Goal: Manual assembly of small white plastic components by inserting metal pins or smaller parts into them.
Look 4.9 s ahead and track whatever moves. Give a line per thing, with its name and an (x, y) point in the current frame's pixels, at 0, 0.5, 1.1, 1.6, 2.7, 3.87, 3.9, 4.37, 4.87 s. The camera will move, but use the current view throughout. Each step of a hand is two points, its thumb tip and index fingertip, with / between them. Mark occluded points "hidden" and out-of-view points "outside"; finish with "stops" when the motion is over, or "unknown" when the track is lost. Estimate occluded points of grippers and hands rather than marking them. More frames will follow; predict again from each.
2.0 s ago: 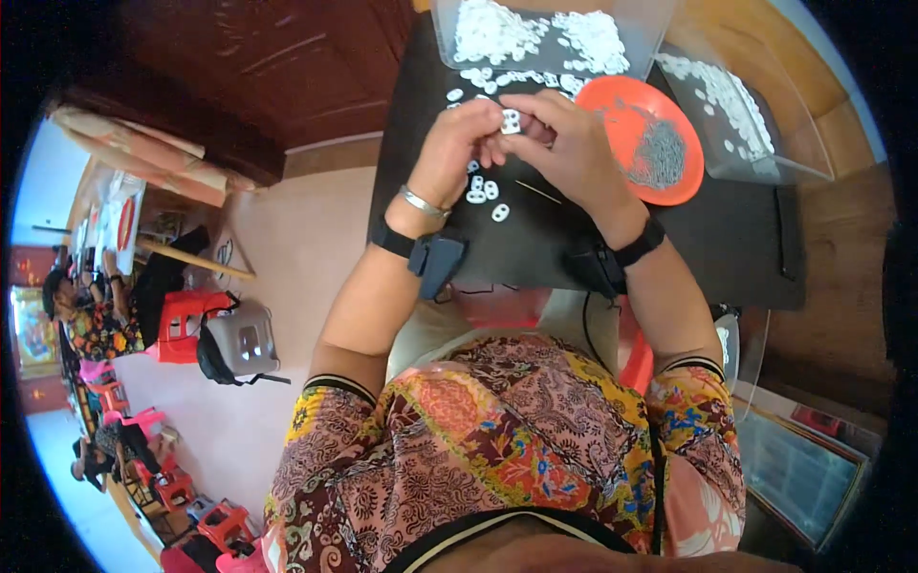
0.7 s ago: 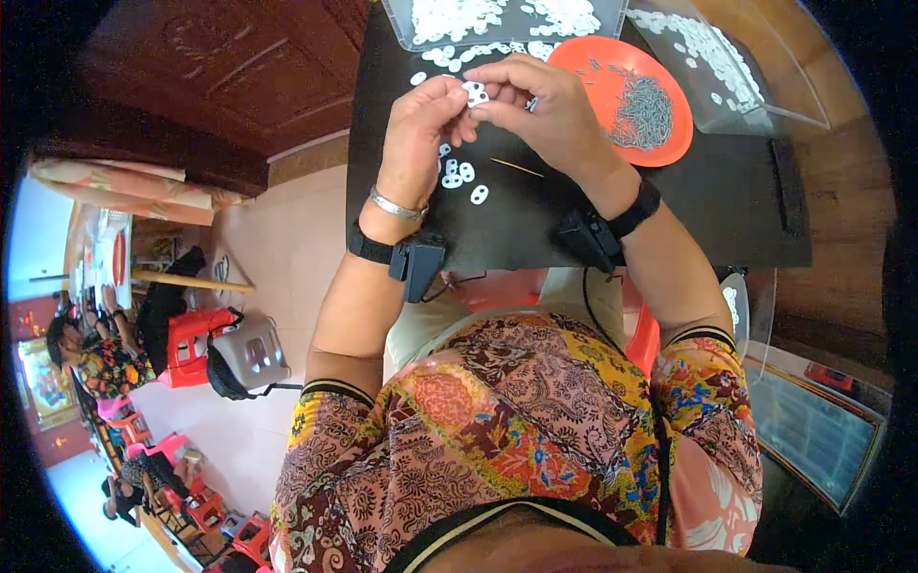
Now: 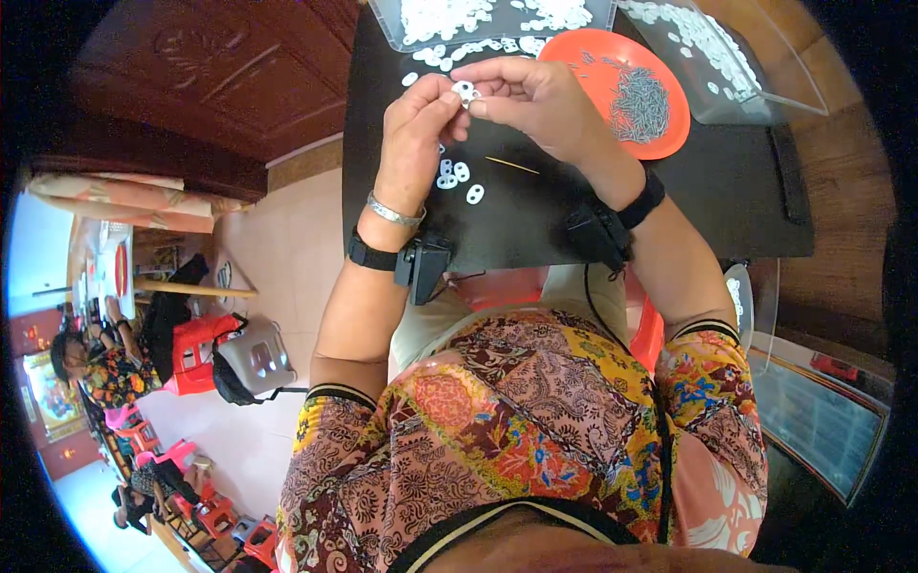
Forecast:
left hand: (454, 91)/(468, 105) (453, 92)/(465, 108) (455, 94)/(466, 112) (449, 93)/(465, 111) (450, 97)/(472, 113) (454, 97)/(464, 113) (456, 99)/(464, 115) (442, 93)/(445, 116) (378, 179)/(390, 192)
right hand: (474, 106)/(455, 82) (474, 111)/(452, 85) (473, 110)/(457, 81) (472, 117)/(460, 87) (475, 115)/(464, 91) (477, 103)/(466, 85) (476, 101)/(465, 87) (464, 96)/(455, 81) outside

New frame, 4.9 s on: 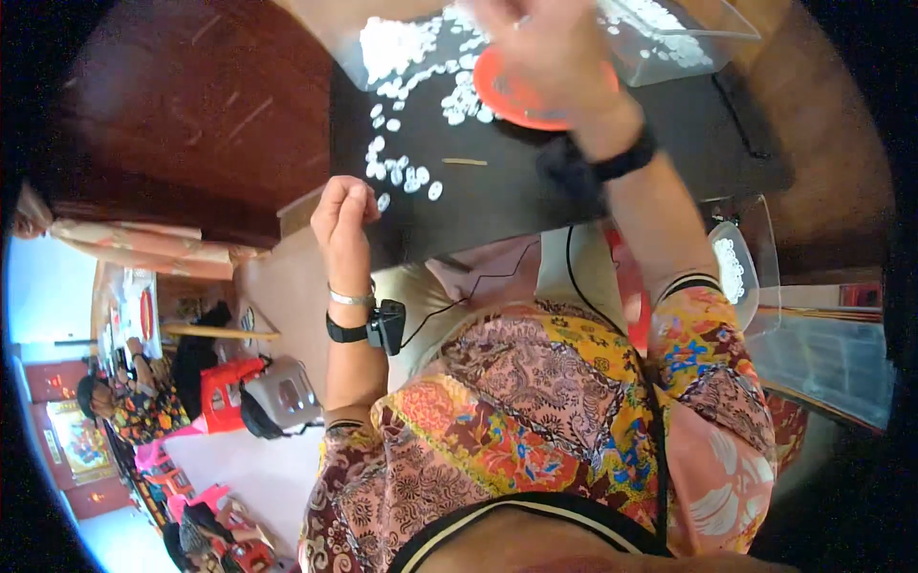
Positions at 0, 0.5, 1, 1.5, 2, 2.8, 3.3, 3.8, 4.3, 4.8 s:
small white plastic insert: (377, 123) (377, 123) (377, 123) (401, 111) (432, 201) (429, 198) (427, 211) (418, 209) (417, 210) (409, 193)
left hand: (357, 187)/(369, 197) (377, 206)/(388, 216) (390, 208)/(398, 219) (388, 206)/(397, 214) (428, 196)/(448, 208) (433, 201)/(436, 209) (433, 212)/(440, 221) (419, 207)/(428, 218) (417, 206)/(428, 217) (414, 193)/(427, 204)
right hand: outside outside (391, 108)/(399, 101) (405, 109)/(417, 99) (450, 187)/(452, 183) (448, 193)/(450, 187) (446, 203)/(453, 199) (552, 73)/(555, 68) (542, 82)/(550, 77) (460, 109)/(456, 111)

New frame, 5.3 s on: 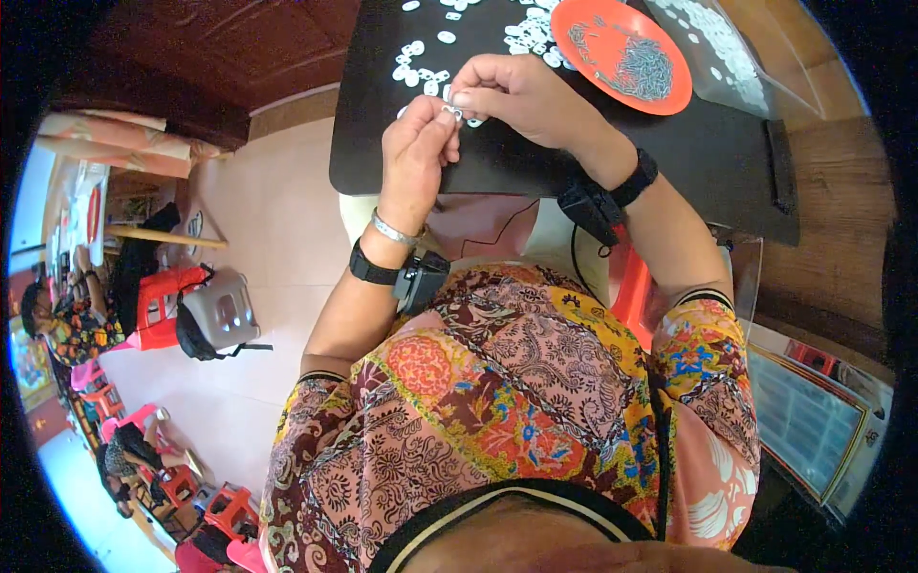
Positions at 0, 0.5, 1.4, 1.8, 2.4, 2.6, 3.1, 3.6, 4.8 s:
small white plastic insert: (453, 112) (456, 112) (454, 110) (454, 109) (454, 109) (456, 110) (456, 113) (455, 110) (433, 120)
small metal spring: (452, 103) (454, 102) (452, 103) (449, 102) (450, 101) (453, 104) (455, 103) (456, 102) (434, 111)
left hand: (447, 114)/(458, 127) (451, 114)/(461, 127) (450, 113)/(460, 126) (448, 112)/(457, 126) (449, 112)/(455, 130) (451, 113)/(457, 131) (453, 115)/(460, 132) (449, 114)/(455, 132) (424, 120)/(436, 131)
right hand: (459, 101)/(457, 102) (462, 99)/(460, 101) (458, 101)/(461, 100) (457, 99)/(458, 98) (460, 99)/(451, 99) (462, 102)/(465, 103) (461, 103)/(476, 105) (466, 97)/(464, 97) (445, 66)/(435, 50)

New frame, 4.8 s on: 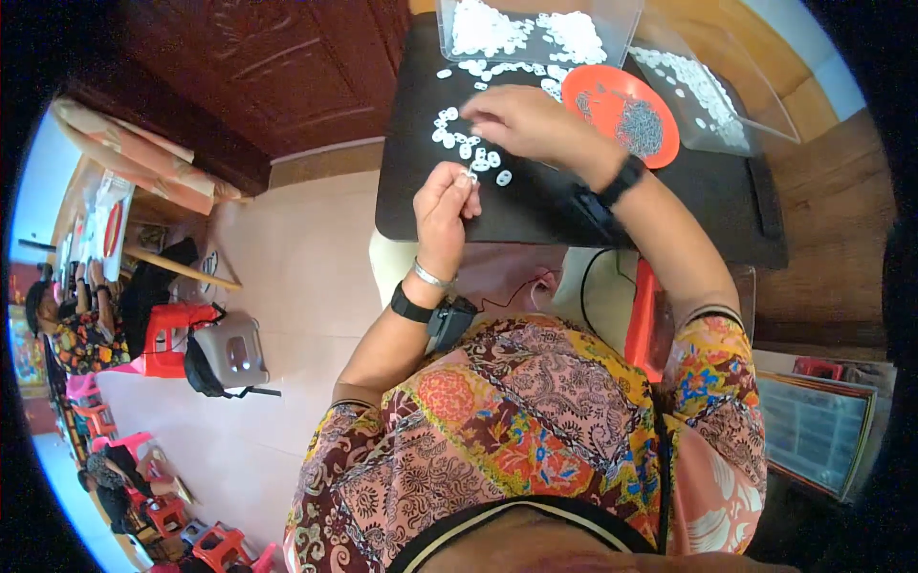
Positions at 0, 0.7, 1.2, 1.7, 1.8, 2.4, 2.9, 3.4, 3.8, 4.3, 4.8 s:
small white plastic insert: (470, 176) (493, 176) (477, 135) (506, 59) (508, 57) (514, 63) (527, 76) (533, 81) stops
white oval plastic shell: (445, 73) (450, 71) (505, 61) (557, 48) (559, 52) (543, 61) stops
small metal spring: (472, 169) hidden hidden hidden hidden hidden hidden (535, 74) stops
left hand: (463, 176)/(473, 187) (491, 178)/(498, 192) (471, 134)/(481, 147) (500, 53)/(509, 67) (501, 55)/(510, 68) (514, 67)/(518, 74) (526, 78)/(530, 88) (532, 84)/(534, 93) stops
right hand: (479, 130)/(470, 114) (456, 67)/(447, 63) (509, 61)/(504, 64) (561, 54)/(549, 42) (559, 58)/(548, 45) (547, 71)/(535, 56) (556, 70)/(542, 61) (558, 68)/(542, 61) (555, 71)/(539, 65) stops

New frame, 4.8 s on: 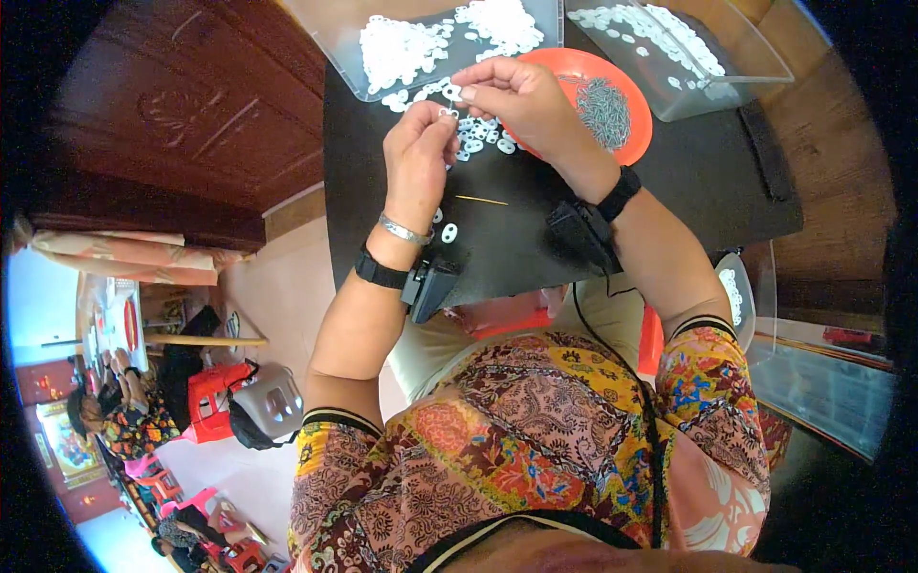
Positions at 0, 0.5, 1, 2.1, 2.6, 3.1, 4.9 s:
white oval plastic shell: (452, 92) (450, 98) (442, 101) (450, 111) (448, 113) (450, 118) (445, 109)
left hand: (448, 116)/(453, 127) (447, 116)/(452, 130) (442, 113)/(450, 126) (436, 107)/(451, 122) (425, 109)/(444, 122) (428, 116)/(448, 128) (427, 109)/(444, 120)
right hand: (465, 93)/(451, 82) (462, 100)/(451, 90) (454, 123)/(443, 95) (449, 130)/(438, 99) (448, 133)/(434, 101) (448, 137)/(433, 104) (449, 125)/(443, 100)

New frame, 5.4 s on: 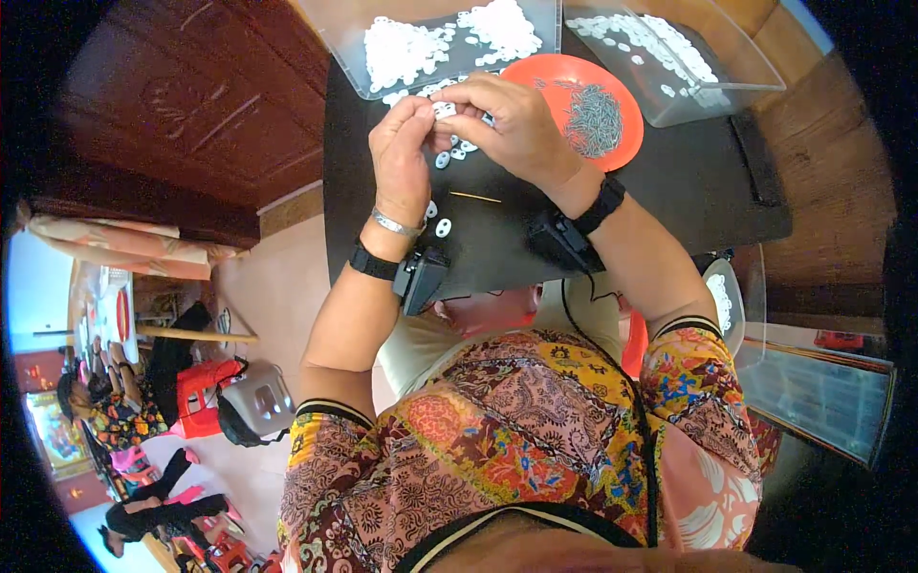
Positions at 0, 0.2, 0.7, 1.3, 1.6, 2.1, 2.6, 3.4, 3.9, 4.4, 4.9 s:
small white plastic insert: hidden hidden hidden hidden hidden (429, 118) (434, 223) (415, 234) stops
left hand: (425, 107)/(443, 114) (423, 106)/(441, 113) (422, 111)/(438, 124) (359, 86)/(382, 91) (335, 160)/(362, 163) (380, 211)/(405, 220) (430, 229)/(440, 239) (405, 233)/(417, 241) stops
right hand: (448, 122)/(441, 97) (444, 128)/(438, 97) (440, 122)/(437, 104) (622, 3)/outside (440, 118)/(439, 109) (437, 111)/(441, 104) (444, 222)/(448, 218) (463, 147)/(459, 131) (455, 128)/(452, 122) (555, 85)/(561, 83) (550, 85)/(558, 84)

